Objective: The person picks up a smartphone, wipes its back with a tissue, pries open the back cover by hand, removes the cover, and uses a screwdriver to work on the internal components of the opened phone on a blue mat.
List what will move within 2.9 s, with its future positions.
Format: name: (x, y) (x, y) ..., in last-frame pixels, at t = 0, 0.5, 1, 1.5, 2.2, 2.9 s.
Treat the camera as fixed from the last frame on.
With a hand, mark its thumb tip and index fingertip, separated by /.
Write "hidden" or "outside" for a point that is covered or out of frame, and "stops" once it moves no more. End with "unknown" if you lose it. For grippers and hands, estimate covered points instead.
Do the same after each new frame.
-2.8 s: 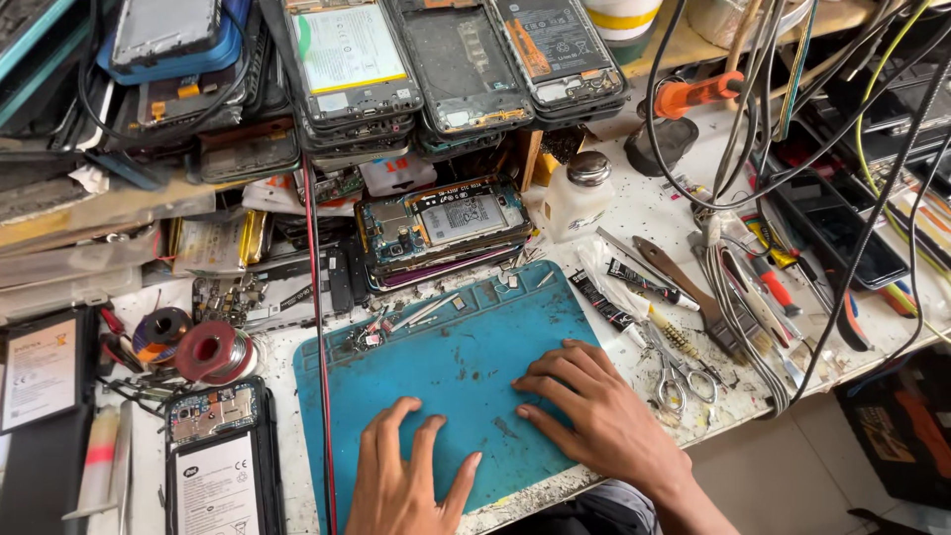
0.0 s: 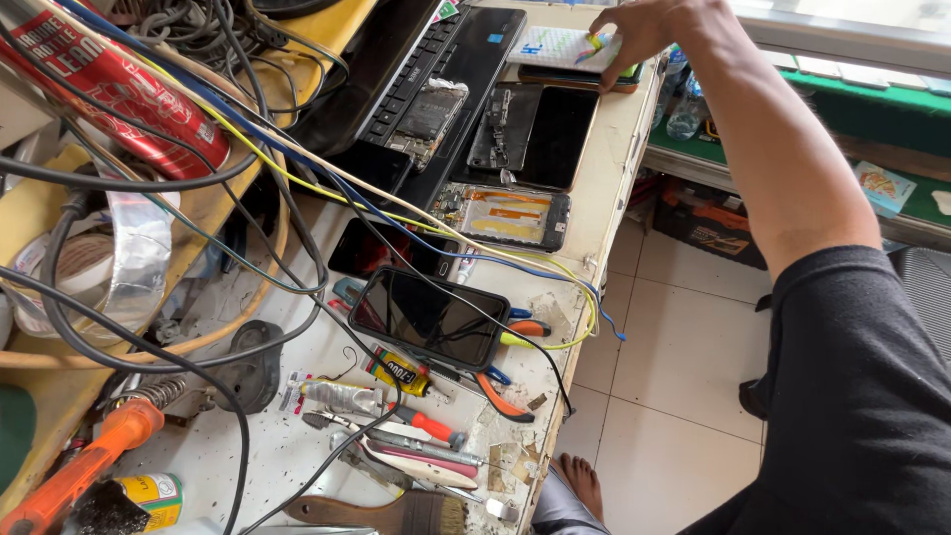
white printed screen box: (565, 49) (568, 43) (582, 23) outside outside outside
yellowed clear phone case: (576, 80) (579, 76) (589, 60) hidden hidden outside
right hand: (590, 107)/(580, 25) (573, 103)/(579, 19) (595, 130)/(555, 13) outside outside outside

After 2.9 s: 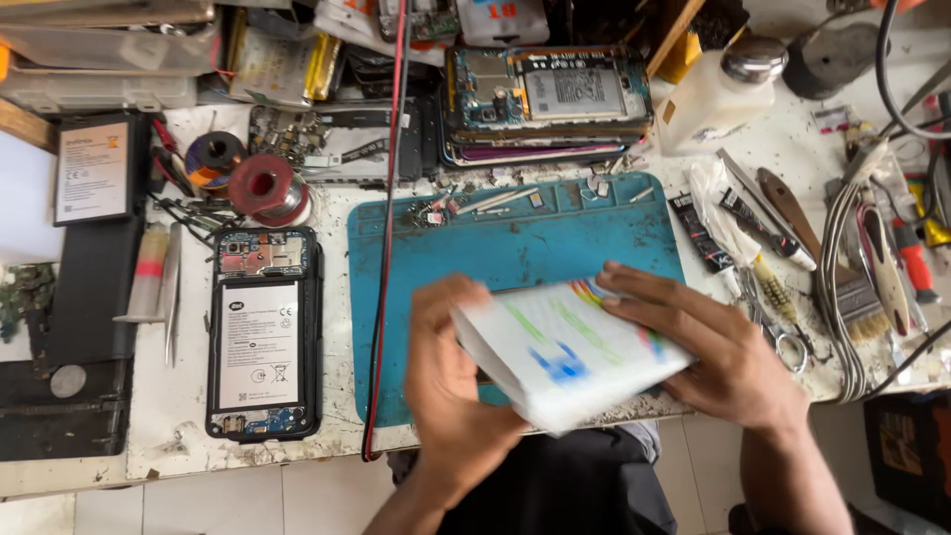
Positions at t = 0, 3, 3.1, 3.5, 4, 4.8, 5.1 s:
blue-green smartphone: hidden (563, 320) (562, 322) (565, 328) (569, 327) (666, 302) (667, 325)
yellowed clear phone case: (484, 352) (561, 322) (560, 325) (565, 331) (569, 332) (563, 325) (508, 331)
right hand: (629, 364)/(618, 305) (589, 378)/(593, 270) (596, 379)/(592, 269) (647, 376)/(618, 272) (658, 374)/(626, 266) (698, 329)/(689, 282) (722, 353)/(730, 343)

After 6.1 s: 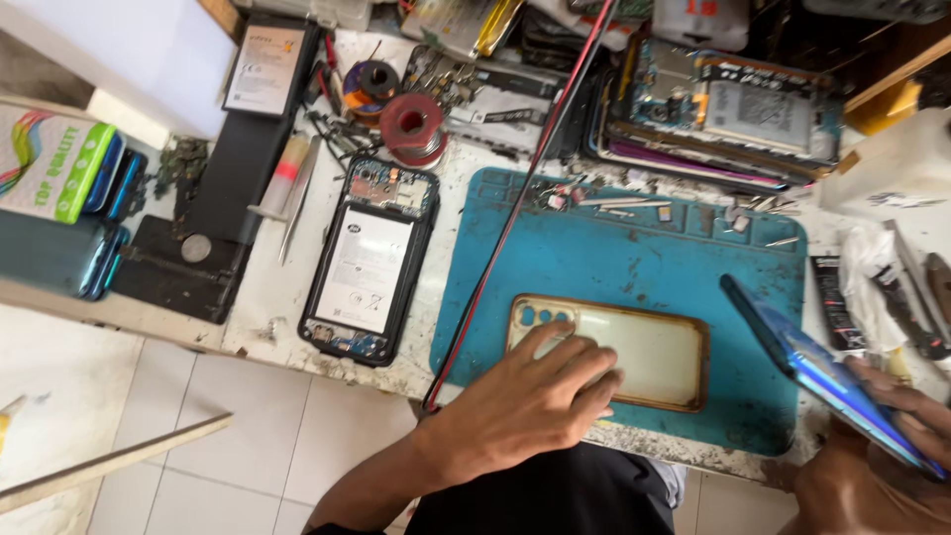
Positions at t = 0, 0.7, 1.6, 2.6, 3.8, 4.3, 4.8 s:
blue-green smartphone: (825, 377) (818, 387) (818, 432) (597, 398) (574, 348) (591, 367) (582, 377)
yellowed clear phone case: (606, 352) (610, 336) (737, 102) (724, 106) stops
left hand: (590, 408)/(605, 378) (589, 395)/(608, 376) (706, 161)/(741, 133) (604, 332)/(627, 350) (551, 366)/(558, 328) (571, 393)/(587, 357) (562, 409)/(571, 377)
right hand: (808, 402)/(863, 404) (867, 417)/(901, 459) (856, 458)/(911, 492) outside/(707, 528) (738, 263)/(749, 248) (717, 247)/(732, 239) (746, 292)/(759, 277)

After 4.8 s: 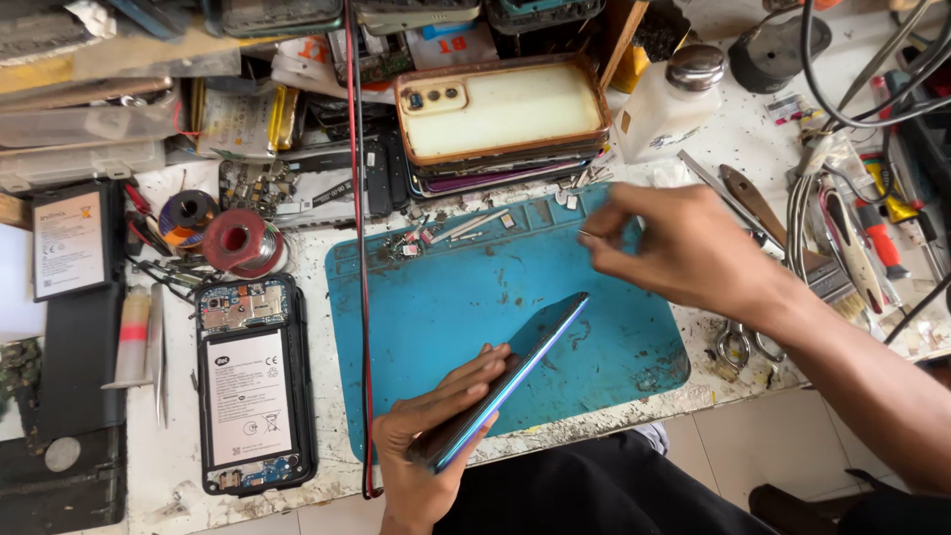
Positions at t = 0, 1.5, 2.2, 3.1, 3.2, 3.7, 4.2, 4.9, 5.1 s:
blue-green smartphone: (502, 380) (531, 362) (466, 391) (547, 378) (595, 371) (597, 438) (582, 472) stops
SIM ejector pin: (585, 233) hidden hidden hidden hidden hidden (622, 446) stops
left hand: (498, 417)/(491, 385) (483, 399)/(477, 329) (431, 392)/(447, 325) (425, 428)/(501, 330) (401, 420)/(487, 320) (606, 467)/(614, 424) (608, 492)/(608, 452) stops
right hand: (597, 247)/(600, 231) (657, 342)/(635, 304) (640, 352)/(638, 337) (662, 390)/(677, 351) (698, 387)/(713, 347) (635, 431)/(633, 387) (653, 446)/(661, 424) (636, 434)/(640, 416) (639, 434)/(642, 416)

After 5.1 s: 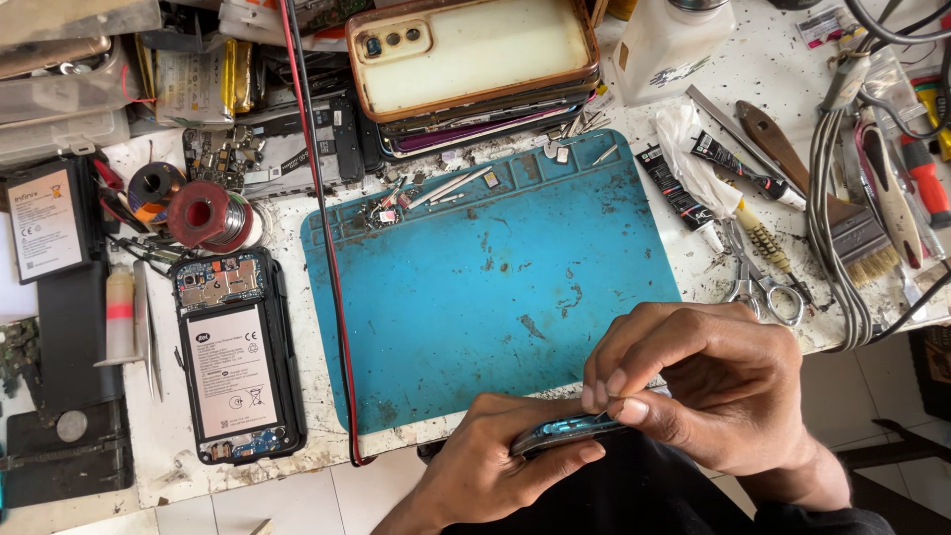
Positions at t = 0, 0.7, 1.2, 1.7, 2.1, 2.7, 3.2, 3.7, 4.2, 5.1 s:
blue-green smartphone: (574, 431) (569, 410) (571, 414) (528, 389) (497, 409) (495, 404) (496, 407) (495, 419) (494, 424) (448, 380)
SIM ejector pin: (602, 413) (570, 369) (565, 349) (547, 253) hidden hidden hidden hidden hidden (554, 253)
SIM card tray: hidden hidden hidden hidden hidden hidden (515, 297) (532, 293) (539, 297) (481, 59)
left hand: (597, 457)/(603, 412) (591, 432)/(588, 421) (595, 413)/(609, 402) (531, 365)/(550, 324) (508, 380)/(518, 310) (504, 368)/(511, 315) (505, 371)/(509, 306) (509, 383)/(531, 336) (507, 396)/(525, 340) (448, 344)/(476, 313)
right hand: (618, 405)/(623, 385) (594, 360)/(604, 341) (591, 341)/(604, 337) (555, 260)/(552, 242) (538, 291)/(517, 282) (526, 303)/(530, 285) (512, 294)/(522, 298) (525, 276)/(542, 292) (537, 269)/(556, 284) (490, 27)/(500, 24)

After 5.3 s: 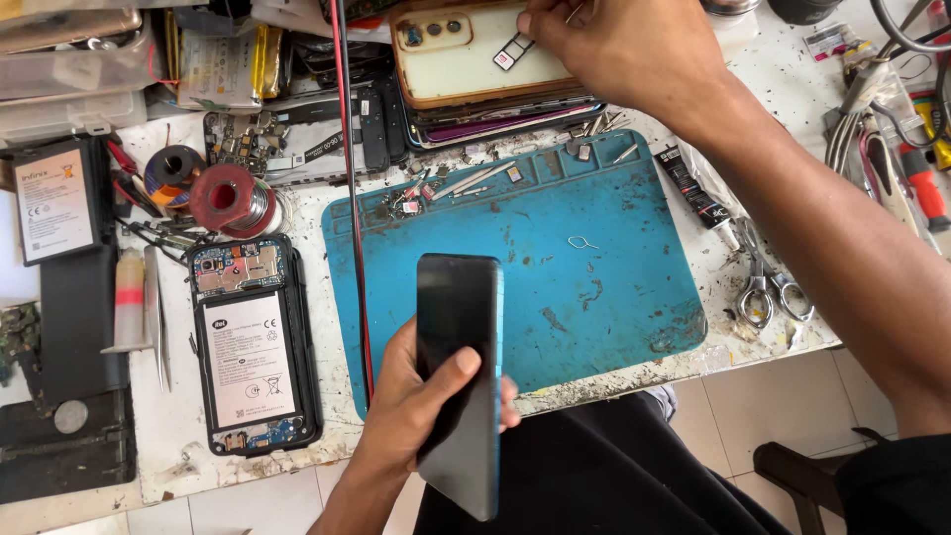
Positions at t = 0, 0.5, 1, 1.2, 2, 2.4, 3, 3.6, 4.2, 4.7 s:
blue-green smartphone: (459, 383) (453, 346) (523, 359) (533, 361) (545, 383) (549, 436) (489, 361) (484, 357) (496, 361) (487, 369)
left hand: (468, 345)/(481, 328) (428, 319)/(451, 291) (562, 435)/(471, 286) (571, 438)/(482, 296) (546, 414)/(520, 345) (544, 455)/(528, 424) (425, 383)/(438, 321) (437, 372)/(402, 308) (491, 418)/(409, 313) (470, 428)/(403, 323)
right hand: (527, 23)/(543, 17) (547, 404)/(536, 335) (642, 366)/(623, 331) (655, 365)/(636, 323) (642, 363)/(673, 289) (651, 394)/(702, 375) (577, 374)/(584, 311) (579, 262)/(582, 240) (560, 182)/(547, 173) (755, 221)/(752, 199)

